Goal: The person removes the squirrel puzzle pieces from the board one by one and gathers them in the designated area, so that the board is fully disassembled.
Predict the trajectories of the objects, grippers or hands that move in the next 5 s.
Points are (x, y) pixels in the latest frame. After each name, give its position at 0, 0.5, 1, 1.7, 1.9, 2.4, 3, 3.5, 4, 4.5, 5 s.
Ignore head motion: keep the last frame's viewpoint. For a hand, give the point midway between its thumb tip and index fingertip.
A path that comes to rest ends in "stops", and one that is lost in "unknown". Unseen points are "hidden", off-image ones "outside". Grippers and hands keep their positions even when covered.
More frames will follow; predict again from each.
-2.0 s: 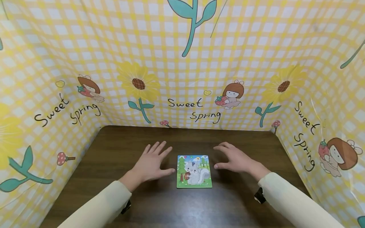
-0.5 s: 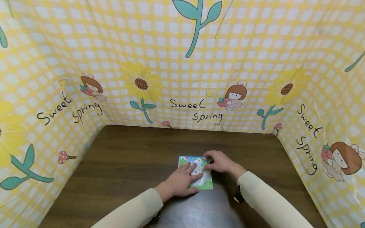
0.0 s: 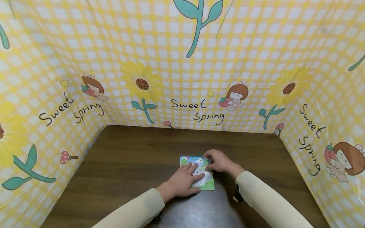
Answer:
green corner puzzle piece with sun and trees: (206, 161) (205, 161) (208, 160) (241, 162) (248, 164) (252, 165) stops
left hand: (197, 181) (197, 181) (193, 180) (187, 182) stops
right hand: (198, 162) (199, 161) (203, 158) (235, 156) (242, 160) (246, 161) (245, 160) (223, 155) (198, 159) (193, 161) (192, 162)

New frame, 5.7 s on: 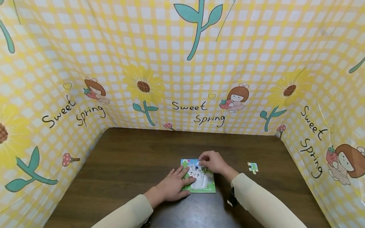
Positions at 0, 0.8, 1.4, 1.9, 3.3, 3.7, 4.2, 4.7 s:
blue sky edge puzzle piece: (196, 163) (231, 162) (237, 166) stops
right hand: (193, 161) (226, 158) (233, 162) (233, 162) (184, 164) (183, 164) stops

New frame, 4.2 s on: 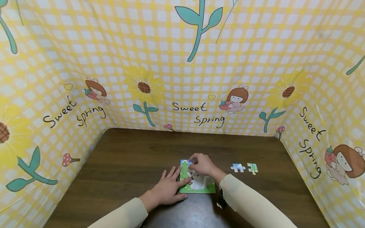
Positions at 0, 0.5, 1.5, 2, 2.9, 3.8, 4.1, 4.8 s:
corner puzzle piece with green treetop: (185, 165) (186, 164) (212, 164) (223, 164) stops
right hand: (183, 163) (182, 162) (206, 159) (217, 160) (219, 163) (202, 171) (198, 173) (198, 174)

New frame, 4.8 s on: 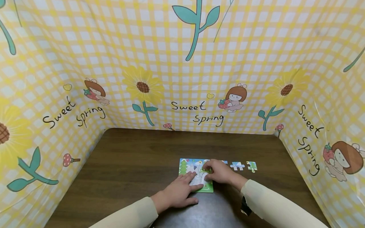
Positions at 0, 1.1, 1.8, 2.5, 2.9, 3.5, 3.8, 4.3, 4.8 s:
edge puzzle piece with squirrel tail tip: (206, 175) (205, 172) (247, 181) (257, 184) stops
right hand: (197, 172) (200, 168) (240, 177) (248, 178) (248, 178) (238, 169) (212, 167) (191, 171) (190, 170)

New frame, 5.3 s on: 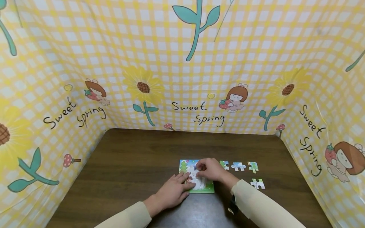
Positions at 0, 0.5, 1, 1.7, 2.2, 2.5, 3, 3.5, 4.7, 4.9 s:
white puzzle piece with squirrel face: (196, 175) (196, 174) (199, 174) (238, 181) (242, 185) stops
right hand: (190, 170) (189, 168) (193, 165) (231, 172) (233, 177) (233, 177) (223, 174) (189, 173) (180, 173) (181, 173)

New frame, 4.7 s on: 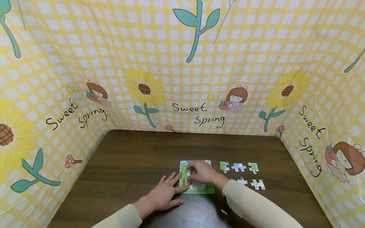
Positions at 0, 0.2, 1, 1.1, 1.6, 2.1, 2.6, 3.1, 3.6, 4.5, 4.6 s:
green edge puzzle piece with acorn top: (185, 176) (185, 176) (186, 175) (187, 173) (204, 174) (223, 179) (226, 184) (226, 184) (227, 185) hidden hidden
right hand: (181, 173) (181, 174) (182, 172) (183, 171) (199, 169) (219, 174) (221, 179) (222, 180) (212, 174) (198, 181) (198, 181)

